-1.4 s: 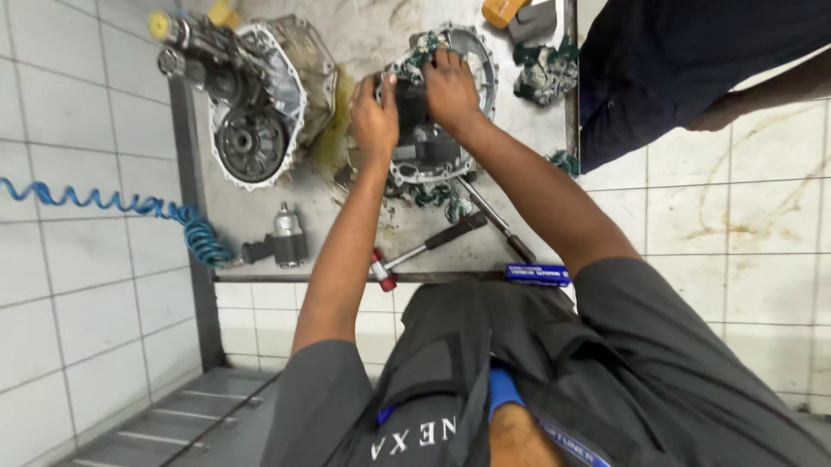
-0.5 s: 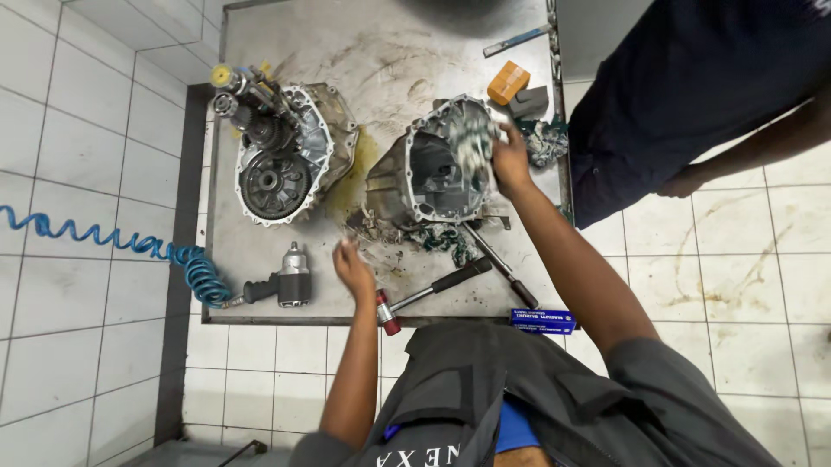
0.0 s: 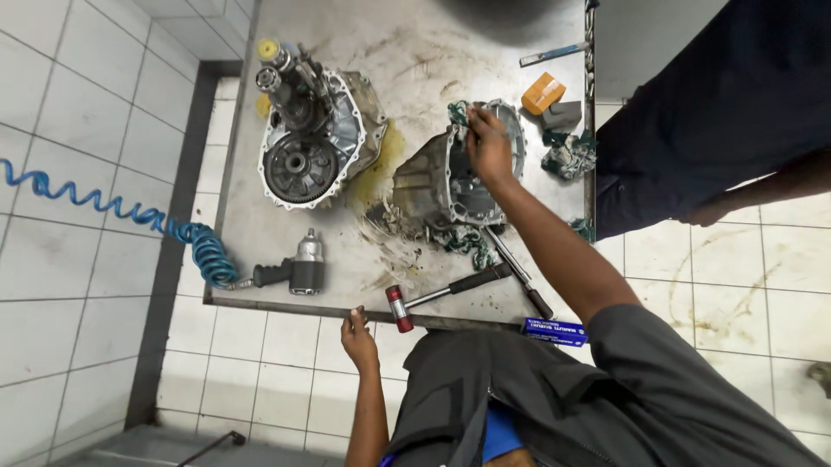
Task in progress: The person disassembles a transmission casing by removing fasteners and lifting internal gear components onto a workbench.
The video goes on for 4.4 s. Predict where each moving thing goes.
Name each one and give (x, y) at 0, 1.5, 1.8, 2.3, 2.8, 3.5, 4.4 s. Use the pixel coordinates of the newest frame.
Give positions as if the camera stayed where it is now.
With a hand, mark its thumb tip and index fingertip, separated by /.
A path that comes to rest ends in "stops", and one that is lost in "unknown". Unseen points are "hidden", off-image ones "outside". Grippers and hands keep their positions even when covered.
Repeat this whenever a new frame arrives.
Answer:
white cloth rag with green threads: (461, 117) (473, 258) (422, 315) (313, 297) (340, 251) stops
small blue parts box: (554, 332) (554, 332) (554, 332) (542, 345) (477, 301) (374, 351) (401, 459)
left hand: (355, 313)/(363, 309) (428, 291)/(438, 283) (418, 309)/(410, 298) (322, 296)/(307, 289) (453, 312)/(452, 293) (391, 349)/(382, 350) (410, 448)/(405, 452)
right hand: (474, 130)/(470, 111) (500, 258)/(487, 242) (504, 313)/(502, 297) (556, 360)/(559, 340) (496, 323)/(502, 299) (456, 302)/(453, 291) (468, 373)/(461, 363)

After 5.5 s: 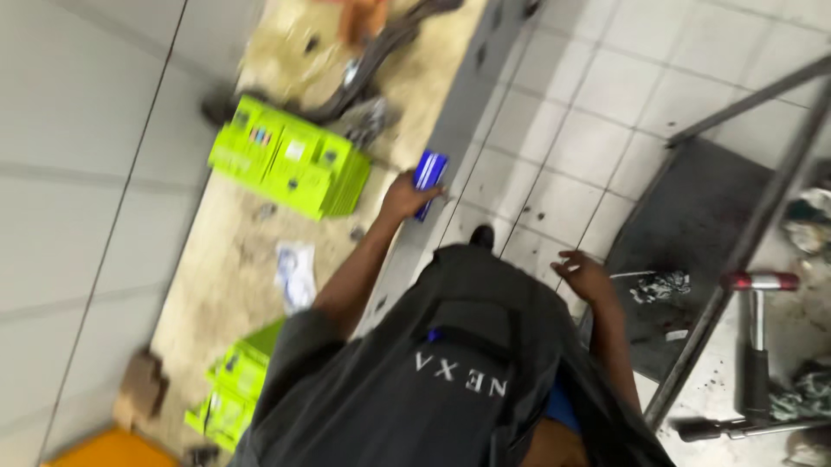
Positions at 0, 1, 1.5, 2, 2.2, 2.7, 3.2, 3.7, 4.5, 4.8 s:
small blue parts box: (427, 180) (332, 253) (332, 253) hidden hidden hidden hidden hidden hidden hidden
left hand: (438, 191)/(422, 181) (392, 210)/(360, 181) (442, 159)/(419, 123) (497, 139)/(477, 101) (526, 114)/(510, 73) outside outside outside outside outside
right hand: (548, 267)/(557, 256) (485, 218)/(495, 204) (532, 192)/(544, 181) (594, 179)/(604, 170) (636, 170)/(640, 161) (688, 148)/(690, 142) (710, 121)/(716, 123) (702, 123)/(703, 130) (721, 120)/(720, 128) (743, 124)/(738, 135)

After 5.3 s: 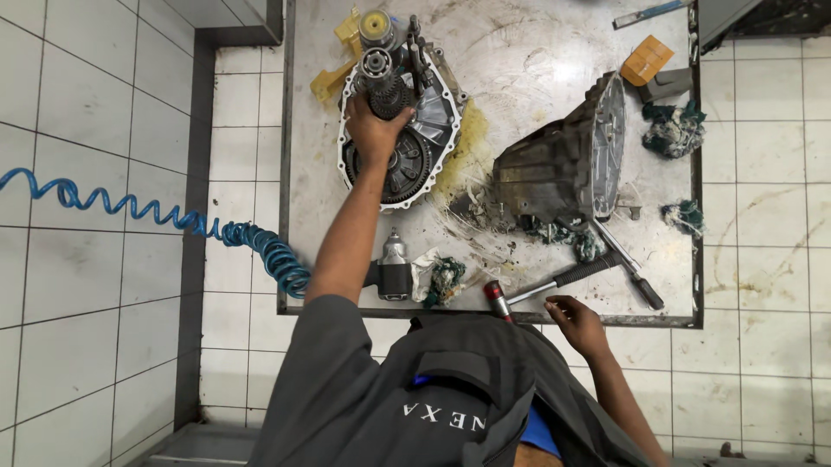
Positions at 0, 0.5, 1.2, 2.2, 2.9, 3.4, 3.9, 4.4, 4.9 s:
left hand: (410, 111)/(365, 93) (410, 118)/(368, 99) (391, 141)/(348, 127) (365, 149)/(332, 144) (342, 136)/(312, 121) (310, 165)/(291, 160) (373, 218)/(364, 208) (450, 250)/(443, 240) (486, 267)/(476, 257)
right hand: (549, 307)/(551, 301) (551, 315)/(553, 310) (532, 313)/(533, 302) (435, 125)/(459, 102) (430, 154)/(458, 133) (434, 220)/(445, 194) (449, 220)/(451, 192) (520, 273)/(525, 248) (565, 293)/(564, 271)

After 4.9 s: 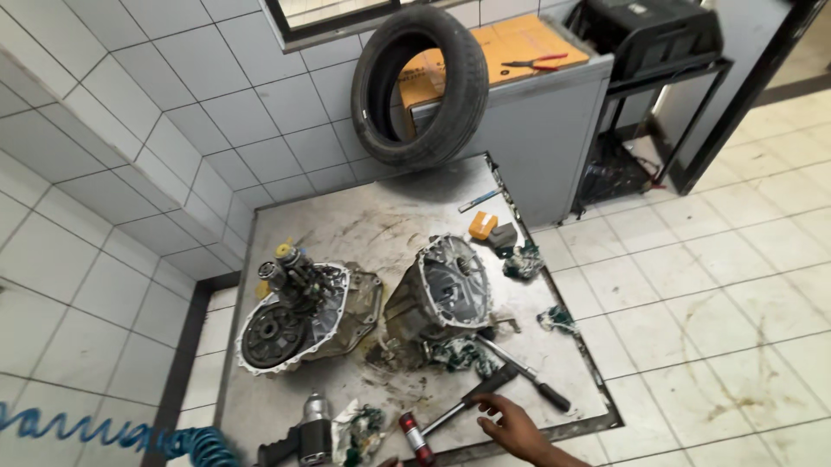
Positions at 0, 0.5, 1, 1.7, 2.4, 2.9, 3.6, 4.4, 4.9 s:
left hand: (422, 424)/(414, 418) (460, 400)/(449, 396) (498, 420)/(484, 417) outside outside outside outside outside outside
right hand: (482, 418)/(477, 397) (517, 415)/(509, 398) (494, 427)/(485, 411) (517, 412)/(512, 396) (534, 431)/(530, 417) (614, 466)/outside outside outside outside

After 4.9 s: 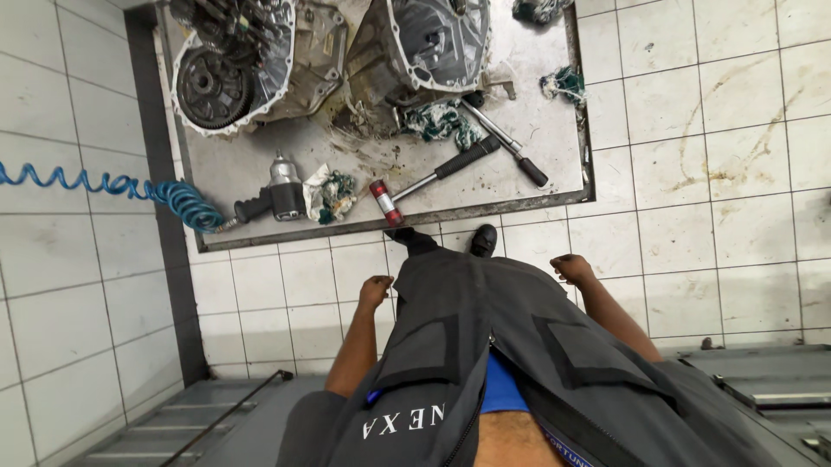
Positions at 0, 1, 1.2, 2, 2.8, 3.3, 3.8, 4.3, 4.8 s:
green and white cotton waste wad: (441, 123) (441, 123) (441, 123) (441, 123) (482, 122) (462, 177) (470, 134) (462, 135) (459, 198)
left hand: (397, 272)/(392, 276) (398, 274)/(392, 276) (401, 273)/(397, 276) (396, 275)/(393, 277) (380, 276)/(381, 278) (419, 235)/(419, 228) (442, 127)/(448, 139) (427, 96)/(441, 128) (382, 56)/(399, 96)
right hand: (546, 258)/(548, 262) (545, 258)/(545, 261) (547, 258)/(549, 261) (441, 160)/(442, 127) (503, 121)/(494, 120) (479, 220)/(461, 212) (481, 153)/(488, 137) (455, 155)/(468, 135) (469, 210)/(461, 188)

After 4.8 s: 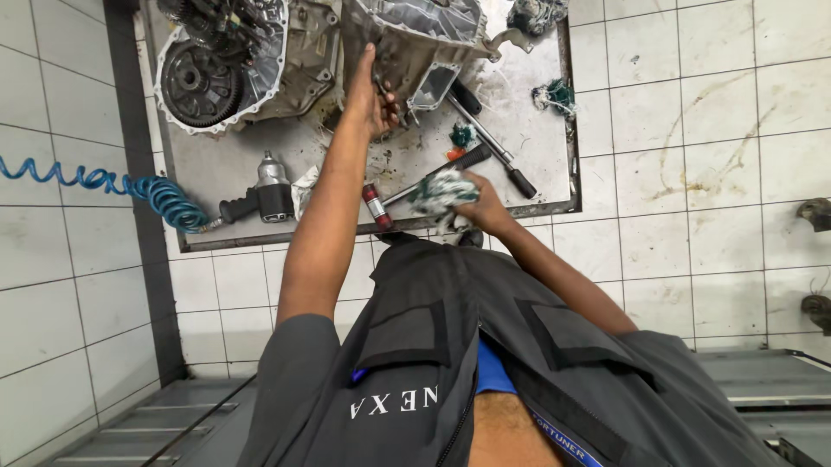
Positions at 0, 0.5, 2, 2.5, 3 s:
empty transmission casing half: (415, 45) (424, 68) (416, 16) (418, 23) (418, 6)
green and white cotton waste wad: (444, 193) (523, 155) (502, 181) (486, 182) (473, 168)
left hand: (370, 46)/(386, 88) (419, 102)/(422, 128) (404, 96)/(395, 92) (407, 97)/(399, 89) (437, 159)/(447, 156)
right hand: (454, 206)/(446, 184) (532, 150)/(518, 145) (503, 171)/(496, 168) (485, 175)/(477, 176) (480, 173)/(472, 163)

